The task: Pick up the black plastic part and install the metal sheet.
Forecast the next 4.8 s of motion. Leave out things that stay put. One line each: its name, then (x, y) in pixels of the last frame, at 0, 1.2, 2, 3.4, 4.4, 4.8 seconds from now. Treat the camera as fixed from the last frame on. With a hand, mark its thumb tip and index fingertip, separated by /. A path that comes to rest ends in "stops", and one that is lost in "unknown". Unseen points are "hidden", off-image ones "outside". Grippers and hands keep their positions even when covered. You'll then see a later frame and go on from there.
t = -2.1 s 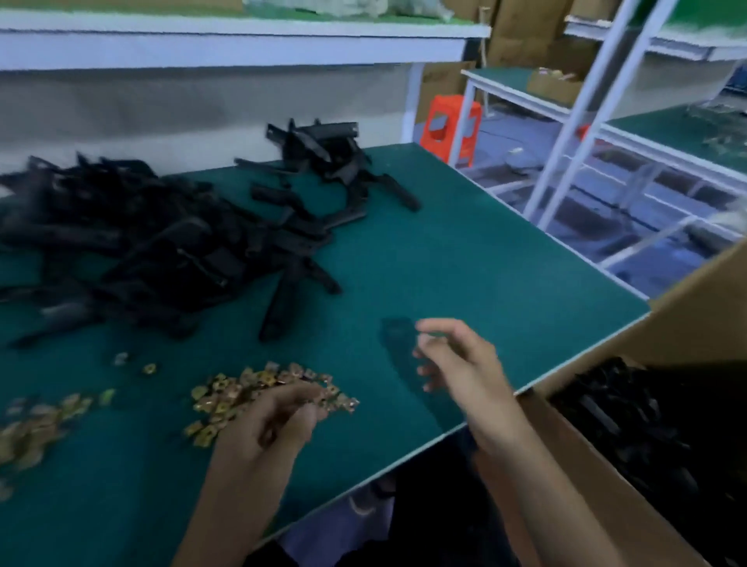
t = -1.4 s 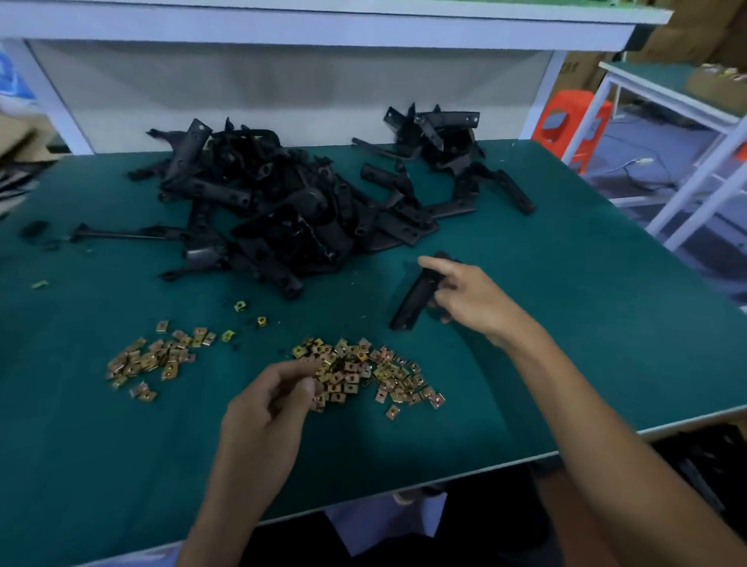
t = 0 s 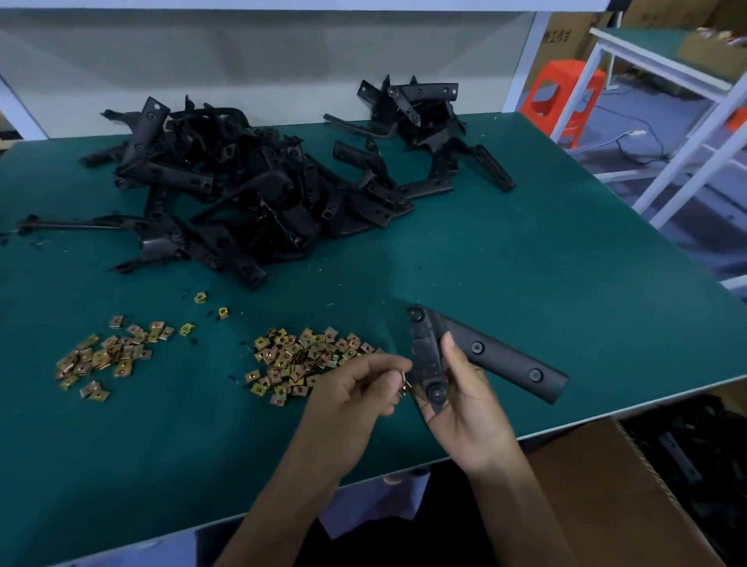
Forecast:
black angled plastic part: (469, 347) (471, 346) (470, 344) (468, 345) (460, 348) (574, 395)
small brass metal clip: (405, 380) (429, 360) (429, 363) (427, 366) (410, 375) (481, 401)
small brass metal clip: hidden hidden hidden (406, 328) (404, 336) (476, 357)
left hand: (393, 376)/(409, 368) (331, 325)/(325, 314) (327, 323)/(344, 316) (400, 332)/(415, 320) (399, 336)/(395, 305) (424, 360)/(430, 340)
right hand: (439, 336)/(418, 338) (440, 339)/(423, 329) (436, 341)/(418, 332) (434, 339)/(407, 327) (416, 344)/(395, 343) (497, 375)/(462, 360)

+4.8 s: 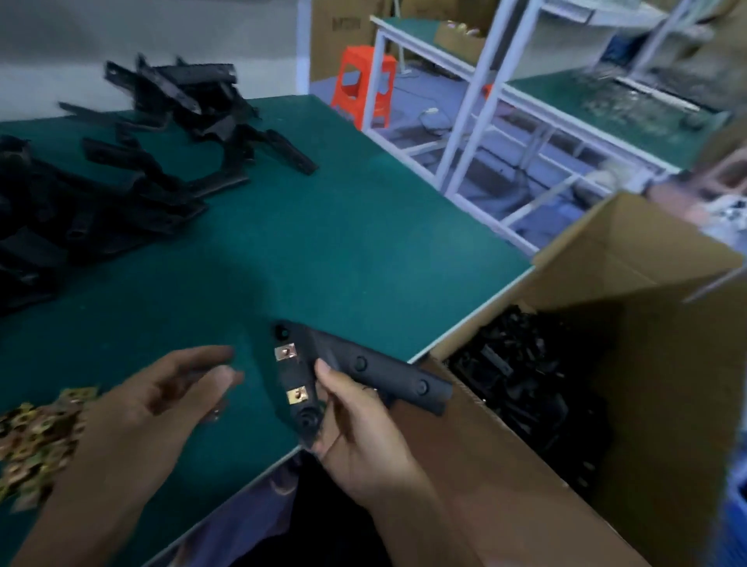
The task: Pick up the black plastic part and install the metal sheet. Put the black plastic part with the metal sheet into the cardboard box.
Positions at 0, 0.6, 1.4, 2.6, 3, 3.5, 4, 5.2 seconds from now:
black angled plastic part: hidden hidden hidden (177, 250) (293, 352) (301, 343) (288, 348) (296, 347)
small brass metal clip: hidden hidden hidden hidden hidden hidden (190, 363) (224, 367)
left hand: (213, 378)/(227, 351) (137, 367)/(145, 350) (95, 227)/(112, 259) (141, 246)/(134, 267) (198, 352)/(213, 350) (191, 358)/(195, 361) (201, 368)/(202, 348) (191, 369)/(189, 366)
right hand: (300, 366)/(278, 358) (394, 337)/(379, 328) (233, 361)/(219, 359) (241, 355)/(226, 355) (256, 334)/(244, 325) (243, 346)/(266, 330) (244, 360)/(234, 340) (246, 359)/(251, 343)

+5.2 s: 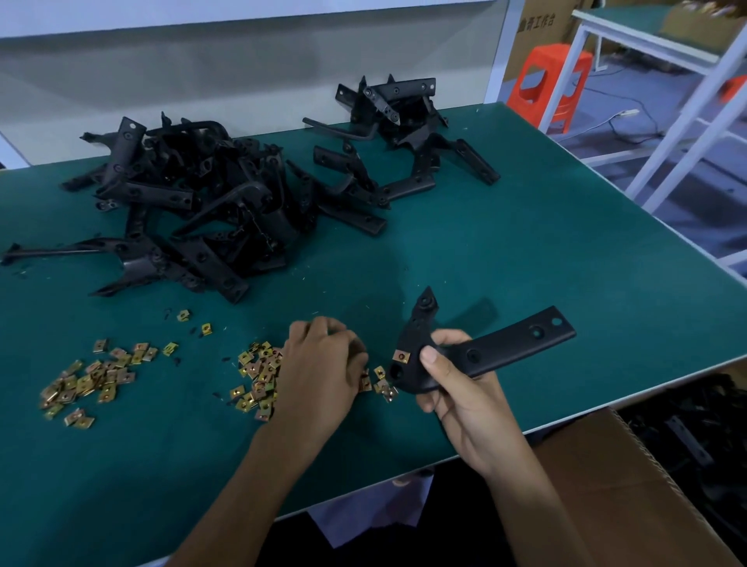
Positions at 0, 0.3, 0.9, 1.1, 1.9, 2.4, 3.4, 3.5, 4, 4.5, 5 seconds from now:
black angled plastic part: (469, 357) (471, 354) (469, 359) (468, 359) (461, 361) (460, 364) (682, 425) outside hidden hidden hidden
small brass metal clip: (402, 357) (406, 353) (410, 374) (412, 377) (397, 383) (392, 388) (602, 396) hidden hidden hidden hidden
small brass metal clip: hidden hidden (390, 335) (397, 337) (394, 338) (391, 343) (623, 365) outside hidden hidden hidden
left hand: (365, 349)/(363, 347) (357, 345)/(350, 344) (385, 325)/(398, 330) (394, 344)/(395, 329) (392, 340)/(391, 328) (392, 346)/(388, 333) (389, 364)/(409, 356) (369, 356)/(388, 360) (359, 327)/(368, 319) (262, 240)/(227, 232) (265, 208)/(239, 203)
right hand: (423, 356)/(426, 341) (427, 354)/(428, 342) (432, 346)/(423, 354) (433, 348)/(425, 358) (418, 354)/(421, 364) (415, 359)/(418, 369) (612, 409)/(614, 386) outside (594, 368)/(562, 349) (407, 354)/(400, 345) (406, 356)/(398, 349)

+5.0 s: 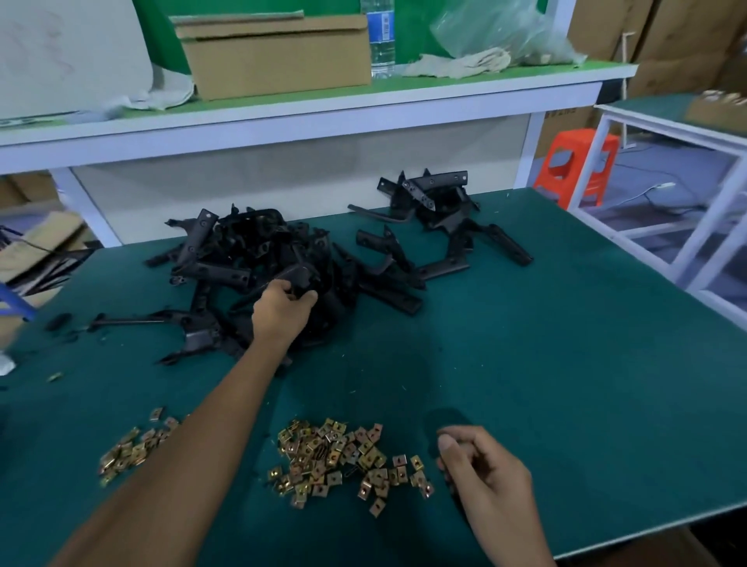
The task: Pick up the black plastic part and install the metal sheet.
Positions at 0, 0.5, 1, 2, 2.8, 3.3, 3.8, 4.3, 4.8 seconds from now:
black angled plastic part: (306, 292) (341, 282) (532, 448) (513, 453) (510, 454) (501, 444) (487, 446) (513, 449) (511, 450)
small brass metal clip: hidden hidden hidden hidden (428, 450) (428, 462) (429, 460) (453, 444) (454, 455)
left hand: (312, 289)/(288, 284) (334, 280)/(333, 268) (389, 432)/(383, 397) (413, 444)/(424, 429) (421, 453)/(427, 446) (420, 469)/(422, 459) (430, 459)/(429, 447) (406, 414)/(407, 415) (410, 415)/(416, 402)
right hand: (444, 450)/(435, 440) (444, 437)/(435, 437) (497, 419)/(478, 407) (466, 430)/(457, 399) (457, 447)/(457, 396) (446, 449)/(449, 401) (436, 451)/(434, 406) (466, 441)/(465, 401) (463, 442)/(462, 405)

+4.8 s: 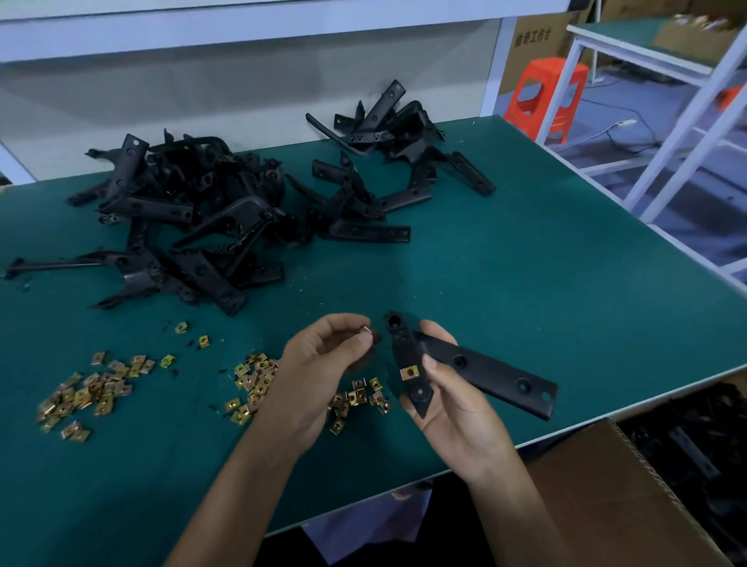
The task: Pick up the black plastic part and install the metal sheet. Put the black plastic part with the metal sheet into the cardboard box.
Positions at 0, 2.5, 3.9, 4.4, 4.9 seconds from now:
black angled plastic part: (463, 364) (595, 423) hidden hidden hidden
black angled plastic part: (365, 233) (365, 233) (369, 252) (379, 334) (447, 342)
small brass metal clip: (410, 373) (515, 434) hidden hidden hidden
small brass metal clip: (368, 331) (508, 384) hidden hidden hidden
left hand: (367, 339)/(372, 326) (464, 408)/(482, 407) (280, 382)/(302, 375) (309, 342)/(336, 352) (376, 387)/(362, 356)
right hand: (418, 360)/(418, 326) (541, 409)/(539, 371) (388, 258)/(392, 249) (430, 343)/(417, 294) (431, 328)/(420, 306)

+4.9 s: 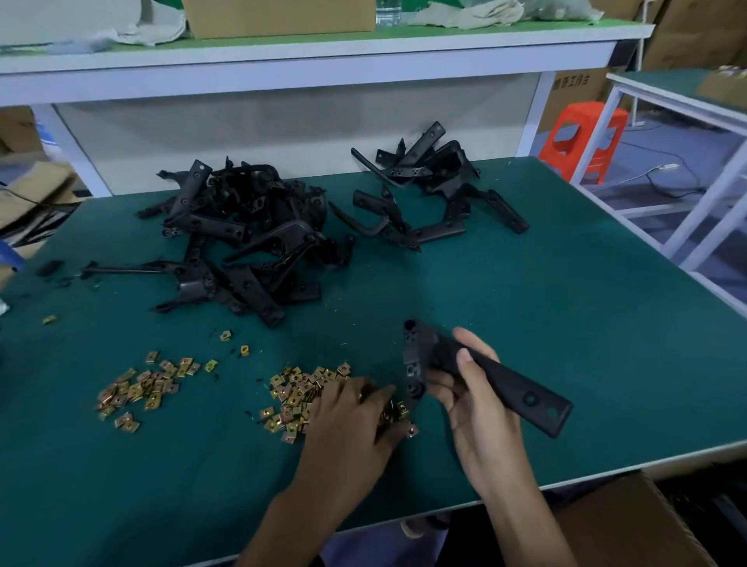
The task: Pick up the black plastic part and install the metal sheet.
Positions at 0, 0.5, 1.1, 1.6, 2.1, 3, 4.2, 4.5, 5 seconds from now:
black angled plastic part: (476, 372) (463, 375) (477, 377) (467, 378) (461, 382) (457, 381) (443, 381) (438, 383) (452, 378)
small brass metal clip: hidden hidden hidden hidden (389, 392) (389, 395) (383, 388) (390, 394) (402, 405)
left hand: (403, 410)/(391, 379) (381, 411)/(378, 404) (386, 379)/(396, 375) (380, 391)/(387, 380) (382, 394)/(400, 383) (383, 399)/(395, 393) (378, 391)/(377, 380) (387, 392)/(390, 378) (343, 381)/(339, 359)
right hand: (461, 357)/(451, 334) (447, 366)/(437, 348) (433, 370)/(441, 346) (427, 365)/(406, 353) (413, 386)/(417, 345) (409, 389)/(415, 347) (400, 402)/(410, 352) (398, 406)/(410, 352) (421, 377)/(408, 353)

